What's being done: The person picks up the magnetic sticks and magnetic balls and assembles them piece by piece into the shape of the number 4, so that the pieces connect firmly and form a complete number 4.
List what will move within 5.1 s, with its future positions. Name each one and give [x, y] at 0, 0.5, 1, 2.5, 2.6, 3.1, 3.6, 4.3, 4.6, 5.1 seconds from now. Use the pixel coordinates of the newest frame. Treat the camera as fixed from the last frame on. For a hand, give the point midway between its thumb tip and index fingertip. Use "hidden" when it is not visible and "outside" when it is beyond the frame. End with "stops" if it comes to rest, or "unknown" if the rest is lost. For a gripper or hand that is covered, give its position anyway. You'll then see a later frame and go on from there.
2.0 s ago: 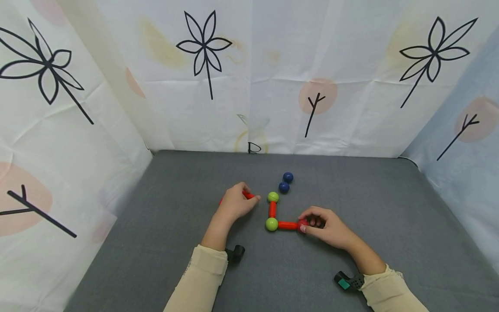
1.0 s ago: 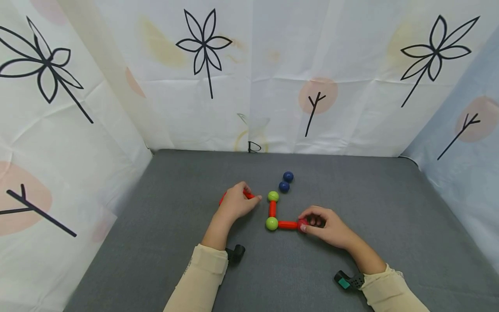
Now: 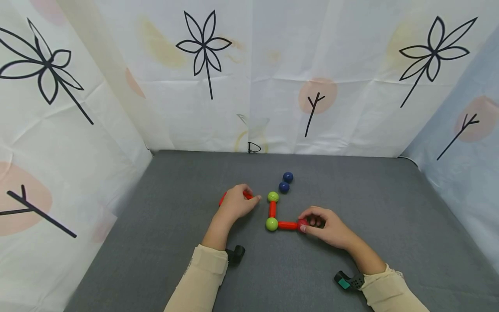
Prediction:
red magnetic stick: [248, 195] [248, 195] [247, 196] [256, 197] [259, 198] [270, 200] [277, 203] [296, 206] [301, 206] [300, 209]
left hand: [256, 197] [255, 198] [252, 199] [258, 198] [260, 199] [272, 200] [280, 204] [298, 206] [303, 207] [304, 208]

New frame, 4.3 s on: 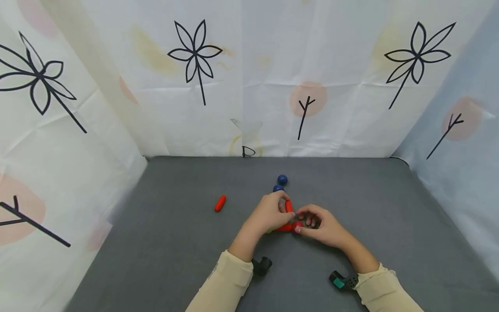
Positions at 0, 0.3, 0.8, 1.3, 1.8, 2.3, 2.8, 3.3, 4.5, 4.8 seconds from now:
left hand: [292, 208] [296, 208] [297, 210] [296, 210] [295, 210] [294, 206] [281, 193] [258, 182] [206, 188] [211, 192]

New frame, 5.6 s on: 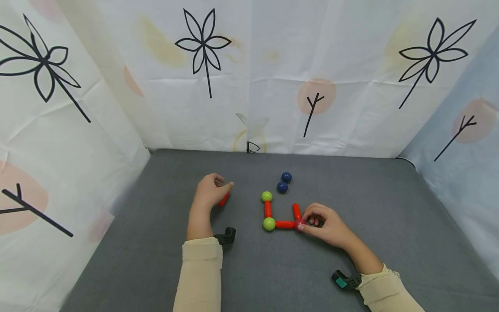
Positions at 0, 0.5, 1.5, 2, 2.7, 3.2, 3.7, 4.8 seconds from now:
blue magnetic ball: [282, 187] [282, 187] [284, 187] [284, 193] [286, 195] [292, 196] stops
left hand: [227, 183] [263, 179] [288, 189] [286, 193] [288, 195] [293, 196] stops

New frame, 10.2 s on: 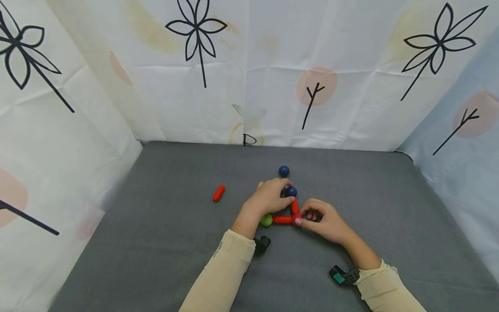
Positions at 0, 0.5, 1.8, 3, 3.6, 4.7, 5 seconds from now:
red magnetic stick: [219, 193] [219, 193] [219, 193] [219, 193] [219, 193] [266, 211] [291, 224]
left hand: [293, 192] [293, 192] [289, 187] [286, 170] [230, 184] [263, 221] [288, 234]

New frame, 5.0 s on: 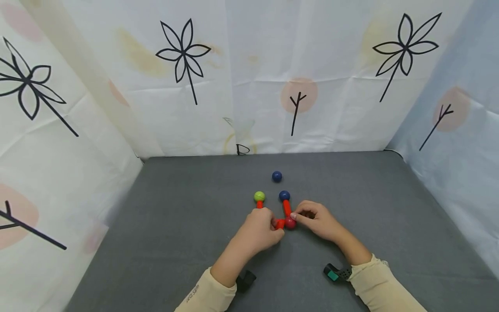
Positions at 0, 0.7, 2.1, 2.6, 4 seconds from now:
red magnetic stick: [279, 224] [293, 237] stops
left hand: [277, 235] [290, 240] [291, 234] [291, 236] [293, 240]

